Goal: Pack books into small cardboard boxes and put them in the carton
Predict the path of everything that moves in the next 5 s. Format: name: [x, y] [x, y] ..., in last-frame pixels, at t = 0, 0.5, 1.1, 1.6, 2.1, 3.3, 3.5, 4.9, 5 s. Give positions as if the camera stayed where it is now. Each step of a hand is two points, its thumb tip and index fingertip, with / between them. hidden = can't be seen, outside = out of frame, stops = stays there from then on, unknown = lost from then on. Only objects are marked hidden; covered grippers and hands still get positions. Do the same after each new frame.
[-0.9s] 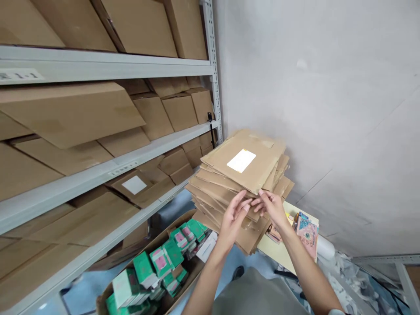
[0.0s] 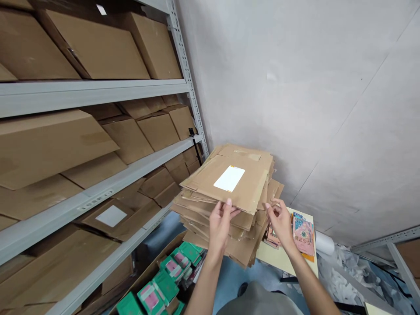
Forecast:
small cardboard box with white label: [230, 178] [239, 188] [335, 214] outside hidden hidden hidden hidden hidden
left hand: [231, 198]/[233, 198] [234, 213]/[233, 209] [302, 232]/[300, 230] outside outside outside outside outside outside
right hand: [265, 204]/[267, 202] [260, 202]/[260, 199] [406, 273]/[388, 269] outside unknown

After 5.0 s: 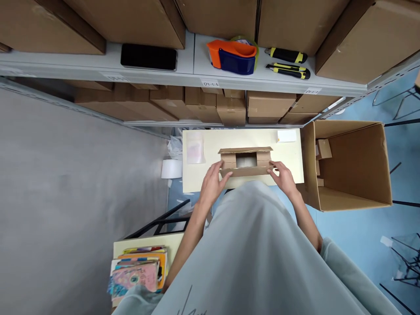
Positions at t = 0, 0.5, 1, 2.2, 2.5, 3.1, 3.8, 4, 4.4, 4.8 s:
small cardboard box with white label: [245, 163] [245, 162] [245, 159] [263, 161] [267, 158] [260, 161] [244, 163] [235, 161] [232, 167] [232, 167]
left hand: [232, 173]/[225, 159] [225, 167]/[224, 158] [226, 157]/[220, 154] [240, 159]/[237, 159] [245, 155]/[242, 156] [244, 158]/[239, 154] [243, 165]/[248, 164] [233, 159]/[238, 157] [222, 90]/[227, 84] [217, 61]/[222, 53]
right hand: [268, 170]/[268, 160] [267, 163]/[267, 157] [267, 156]/[267, 155] [281, 161]/[279, 160] [281, 154]/[279, 154] [278, 158]/[276, 157] [265, 162]/[263, 163] [259, 156]/[258, 156] [248, 91]/[248, 82] [231, 72]/[235, 57]

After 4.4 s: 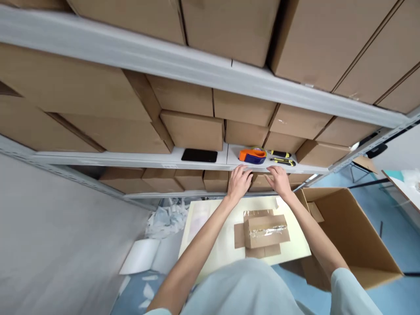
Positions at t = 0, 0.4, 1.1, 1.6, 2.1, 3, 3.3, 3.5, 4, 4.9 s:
orange and blue tape dispenser: [253, 156] [251, 156] [264, 216] [273, 241] [275, 246] [280, 251] [280, 251] [280, 251] [279, 250] [282, 234]
left hand: [251, 175]/[253, 172] [251, 163]/[253, 159] [250, 228]/[247, 220] [263, 238]/[262, 234] [264, 239]/[265, 239] [271, 256]/[273, 252] [272, 258]/[272, 253] [271, 255]/[272, 250] [265, 242]/[260, 231] [250, 233]/[244, 228]
right hand: [265, 175]/[264, 169] [252, 163]/[253, 156] [266, 224]/[266, 220] [276, 255]/[276, 248] [279, 260]/[279, 253] [286, 272]/[288, 260] [288, 269]/[287, 259] [288, 270]/[287, 260] [283, 263]/[290, 257] [286, 241]/[291, 241]

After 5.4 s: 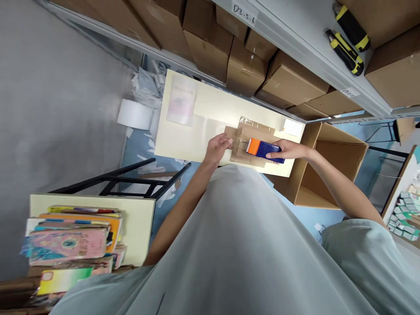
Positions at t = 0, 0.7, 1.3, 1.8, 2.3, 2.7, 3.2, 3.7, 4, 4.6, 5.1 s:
small cardboard box with white label: [254, 144] [254, 144] [255, 146] [254, 147] [256, 148] [256, 148] [263, 148] [267, 147] stops
orange and blue tape dispenser: [264, 150] [261, 147] [261, 150] [263, 149] [264, 150] [265, 151] [272, 151] [309, 160] [311, 161] [300, 158] [296, 153]
left hand: [233, 139]/[228, 134] [238, 138]/[232, 133] [244, 157]/[247, 136] [244, 154]/[247, 136] [243, 144]/[248, 131] [252, 162]/[255, 126] [247, 159]/[251, 125] [245, 159]/[249, 125] [247, 158]/[248, 125] [252, 161]/[249, 127] [253, 143]/[253, 128]
right hand: [265, 159]/[272, 159] [260, 156]/[268, 155] [258, 159]/[268, 158] [259, 156]/[269, 158] [259, 158]/[269, 159] [260, 160]/[270, 159] [263, 157]/[270, 156] [305, 167]/[305, 166] [306, 166]/[307, 165] [292, 162]/[293, 160] [290, 157]/[294, 160]

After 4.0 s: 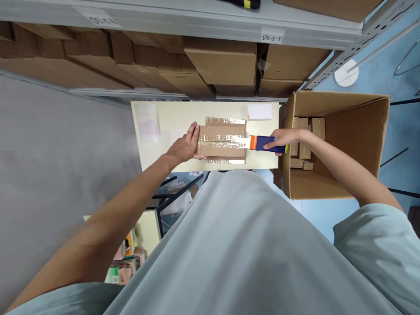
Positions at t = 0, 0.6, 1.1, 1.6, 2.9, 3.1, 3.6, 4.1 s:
small cardboard box with white label: [222, 142] [221, 141] [211, 143] [208, 146] [205, 146] [205, 146] [216, 141] [218, 140]
orange and blue tape dispenser: [268, 144] [270, 143] [247, 139] [215, 137] outside stops
left hand: [209, 159]/[198, 125] [211, 161]/[199, 126] [193, 142]/[195, 126] [192, 138]/[195, 127] [119, 23]/outside [110, 55]/[115, 30] [199, 148]/[191, 139] [210, 141]/[199, 142]
right hand: [261, 152]/[272, 150] [261, 150]/[265, 148] [240, 146]/[255, 148] [205, 146]/[229, 146] outside [131, 14]/outside [241, 146]/[251, 134] [228, 139]/[247, 128]

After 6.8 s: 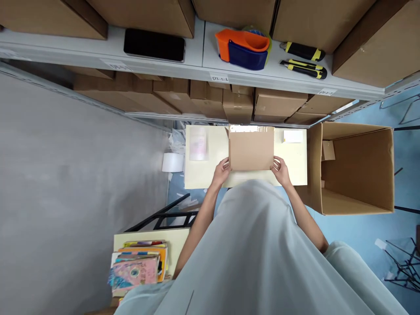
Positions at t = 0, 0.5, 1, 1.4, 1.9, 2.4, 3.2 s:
left hand: [233, 166]/[232, 157] [231, 145]/[231, 145] [223, 151]/[227, 149] [228, 154]/[230, 158] [228, 157]/[227, 153] [225, 164]/[225, 156] [204, 161]/[201, 152]

